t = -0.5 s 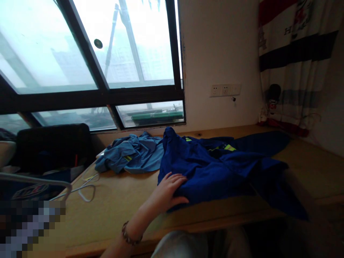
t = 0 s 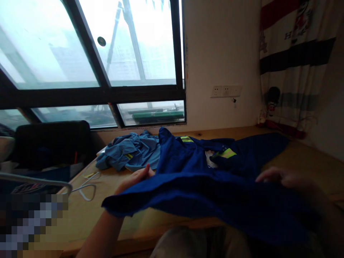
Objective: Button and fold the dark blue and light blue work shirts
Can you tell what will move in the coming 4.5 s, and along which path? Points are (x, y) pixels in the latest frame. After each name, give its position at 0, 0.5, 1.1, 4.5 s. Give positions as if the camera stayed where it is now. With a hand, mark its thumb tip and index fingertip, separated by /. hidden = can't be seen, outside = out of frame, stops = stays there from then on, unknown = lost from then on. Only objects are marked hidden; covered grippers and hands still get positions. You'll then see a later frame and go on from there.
dark blue work shirt with reflective stripes: (212, 186) (204, 192) (203, 184) (202, 187)
left hand: (152, 166)/(158, 180) (195, 149)/(196, 148) (185, 157)/(186, 158) (143, 134)/(142, 130)
right hand: (269, 176)/(253, 174) (201, 159)/(202, 154) (213, 149)/(218, 148) (186, 161)/(187, 161)

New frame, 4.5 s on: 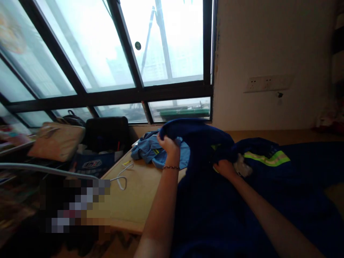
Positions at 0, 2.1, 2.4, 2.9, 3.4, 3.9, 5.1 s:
dark blue work shirt with reflective stripes: (231, 199) (230, 186) (227, 187) (225, 184) (228, 184) stops
left hand: (170, 131)/(168, 127) (211, 151)/(209, 141) (203, 151)/(194, 146) (188, 147)/(184, 147) (218, 149)/(220, 143) (205, 150)/(200, 147) (189, 143)/(192, 136)

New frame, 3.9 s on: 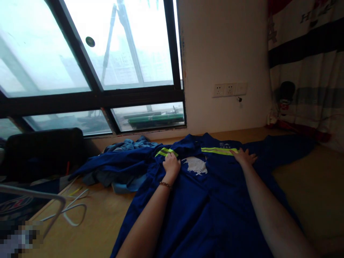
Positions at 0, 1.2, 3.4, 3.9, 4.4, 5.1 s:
dark blue work shirt with reflective stripes: (207, 192) (204, 193) (204, 194) (205, 192) (204, 193) (203, 198)
left hand: (180, 159)/(174, 156) (161, 153)/(164, 146) (161, 153)/(159, 151) (175, 147)/(170, 136) (181, 161)/(177, 155) (179, 167)/(174, 160)
right hand: (233, 150)/(242, 150) (220, 161)/(221, 155) (234, 138)/(237, 136) (222, 133)/(221, 126) unknown

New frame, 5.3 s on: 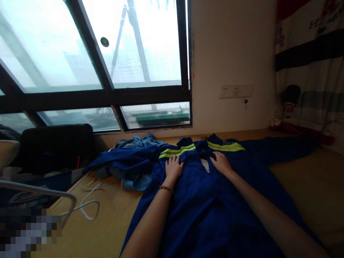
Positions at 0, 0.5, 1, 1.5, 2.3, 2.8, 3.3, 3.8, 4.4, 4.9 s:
dark blue work shirt with reflective stripes: (207, 193) (210, 199) (210, 195) (214, 195) (214, 196) (216, 201) (210, 197) (208, 192) stops
left hand: (184, 162)/(180, 156) (193, 167)/(192, 169) (208, 184)/(208, 185) (215, 182)/(215, 183) outside/(241, 249) (209, 254)/(210, 253) (198, 160)/(198, 157) (198, 157)/(197, 157) (197, 159)/(196, 158) (202, 156)/(200, 155)
right hand: (212, 158)/(213, 154) (222, 228)/(217, 225) (213, 188)/(213, 191) (217, 181)/(212, 176) (233, 233)/(233, 231) (251, 232)/(258, 244) (208, 157)/(211, 153) (212, 158)/(209, 156) (208, 155)/(208, 154) (209, 155)/(207, 154)

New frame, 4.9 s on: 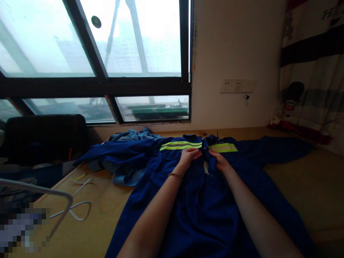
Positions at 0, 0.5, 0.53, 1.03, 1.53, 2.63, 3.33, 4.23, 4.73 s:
left hand: (199, 152)/(198, 151) (199, 153)/(198, 152) (199, 153)/(198, 152) (200, 154)/(198, 153) (200, 154)/(198, 153) (197, 152)/(195, 152) (196, 154)/(193, 151) (198, 153)/(194, 149) (195, 150)/(195, 144)

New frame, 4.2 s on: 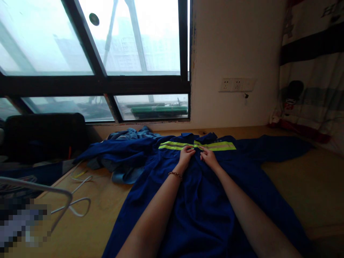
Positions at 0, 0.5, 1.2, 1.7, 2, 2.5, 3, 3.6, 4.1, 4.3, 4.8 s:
left hand: (196, 152)/(193, 147) (194, 148)/(194, 142) (198, 163)/(198, 161) (201, 159)/(199, 158) (199, 160)/(198, 158) (200, 161)/(200, 159) (201, 161)/(200, 160) (201, 159)/(197, 160) (200, 158)/(197, 159) (200, 158)/(196, 158) (200, 161)/(196, 157)
right hand: (201, 153)/(198, 147) (201, 166)/(200, 163) (205, 158)/(205, 157) (204, 158)/(203, 157) (204, 159)/(203, 158) (204, 159)/(203, 159) (205, 157)/(202, 160) (203, 161)/(199, 162) (203, 161)/(201, 158) stops

